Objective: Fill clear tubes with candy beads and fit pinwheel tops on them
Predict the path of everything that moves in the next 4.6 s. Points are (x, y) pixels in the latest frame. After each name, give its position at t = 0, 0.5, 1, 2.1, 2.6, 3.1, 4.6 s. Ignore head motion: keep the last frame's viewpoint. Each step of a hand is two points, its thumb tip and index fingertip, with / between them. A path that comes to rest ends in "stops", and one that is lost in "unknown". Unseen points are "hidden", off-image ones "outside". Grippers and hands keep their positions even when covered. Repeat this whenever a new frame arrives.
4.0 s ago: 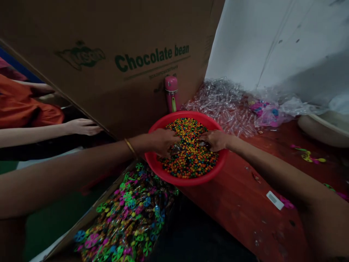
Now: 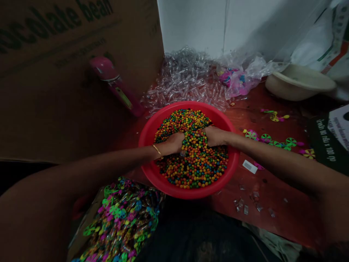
left hand: (188, 143)/(189, 142) (179, 140)/(182, 139) (183, 144)/(188, 137) (181, 160)/(181, 155) (181, 153)/(183, 155) (185, 159)/(188, 159) (189, 159)/(191, 152)
right hand: (205, 142)/(201, 141) (211, 134)/(209, 134) (199, 143)/(195, 139) (197, 134)/(198, 115) (202, 154)/(200, 151) (205, 153)/(203, 155) (202, 147)/(199, 144)

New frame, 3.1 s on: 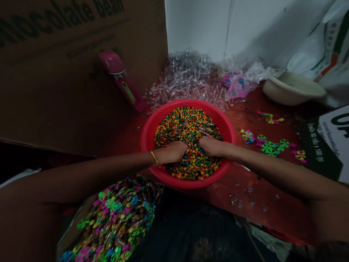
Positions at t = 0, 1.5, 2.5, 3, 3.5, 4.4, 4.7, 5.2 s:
green pinwheel top with blue cap: (271, 150) (271, 150) (271, 150) (271, 150) (272, 148) (216, 131) (222, 136) (221, 146)
clear plastic tube: hidden hidden (189, 133) (190, 134) (190, 135) (200, 145) (202, 148) (200, 155)
left hand: (185, 154)/(187, 155) (189, 152)/(190, 147) (199, 142)/(199, 134) unknown
right hand: (203, 149)/(201, 151) (201, 142)/(198, 140) (205, 136)/(200, 121) (247, 136)/(245, 131) (272, 155)/(271, 155) (208, 139)/(205, 133) (212, 146)/(207, 138) (207, 154)/(205, 150)

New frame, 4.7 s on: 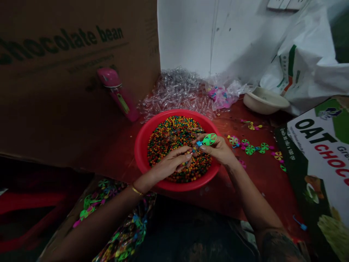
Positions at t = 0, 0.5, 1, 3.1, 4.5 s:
green pinwheel top with blue cap: (208, 140) (209, 148) (204, 139) hidden hidden
green pinwheel top with blue cap: (263, 147) (263, 147) (263, 147) (265, 147) (209, 141)
left hand: (193, 156)/(196, 157) (193, 161)/(192, 164) (195, 159)/(195, 160) (142, 166)/(144, 163) (180, 157)/(182, 154)
right hand: (201, 148)/(196, 142) (197, 155)/(195, 153) (194, 148)/(192, 150) (263, 146)/(263, 146) (205, 144)/(201, 139)

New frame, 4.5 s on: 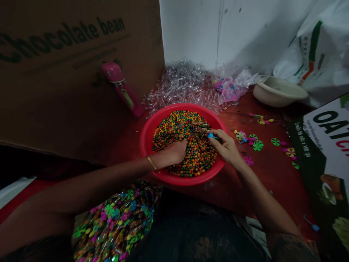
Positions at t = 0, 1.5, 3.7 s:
green pinwheel top with blue cap: (214, 136) (205, 138) hidden
clear plastic tube: (184, 141) (195, 142) hidden
left hand: (184, 151)/(186, 149) (197, 145)/(199, 147) (168, 143)/(173, 140)
right hand: (210, 139)/(206, 133) (204, 143)/(197, 137) unknown

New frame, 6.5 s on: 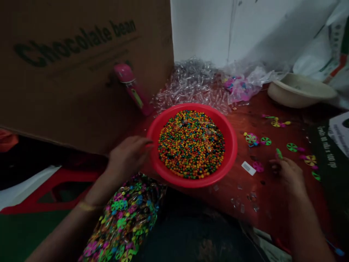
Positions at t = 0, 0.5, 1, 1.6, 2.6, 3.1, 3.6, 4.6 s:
green pinwheel top with pink cap: (279, 154) (286, 155) (220, 151) (222, 152) (211, 158) hidden hidden hidden
green pinwheel top with pink cap: (266, 141) (266, 141) (266, 141) (266, 141) (266, 141) (266, 141) (265, 138) (230, 139)
clear plastic tube: hidden (181, 119) (208, 146) (212, 152) (198, 158) hidden hidden hidden
left hand: (153, 148)/(153, 143) (185, 128)/(186, 121) (206, 150)/(210, 150) (207, 156)/(210, 157) (196, 161)/(195, 160) unknown
right hand: (276, 157)/(275, 160) (292, 157)/(293, 157) (220, 148)/(213, 138) (218, 159)/(214, 146) (206, 162)/(210, 163) (222, 145)/(213, 148) (261, 142)/(266, 147) (219, 147)/(214, 146)

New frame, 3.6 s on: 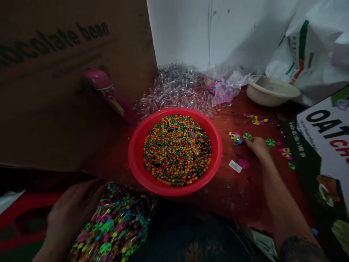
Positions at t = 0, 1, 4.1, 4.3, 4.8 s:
green pinwheel top with pink cap: (248, 137) (212, 144) hidden hidden hidden
pink pinwheel top with yellow cap: (235, 138) (235, 138) (245, 136) (245, 134) (248, 138)
left hand: (112, 186)/(116, 180) (197, 165)/(198, 166) (202, 143)/(198, 140) (207, 139)/(203, 137) (169, 155)/(164, 155)
right hand: (245, 141)/(249, 145) (202, 152)/(199, 151) (240, 138)/(241, 139) (243, 135)/(241, 141) (243, 137)/(242, 142)

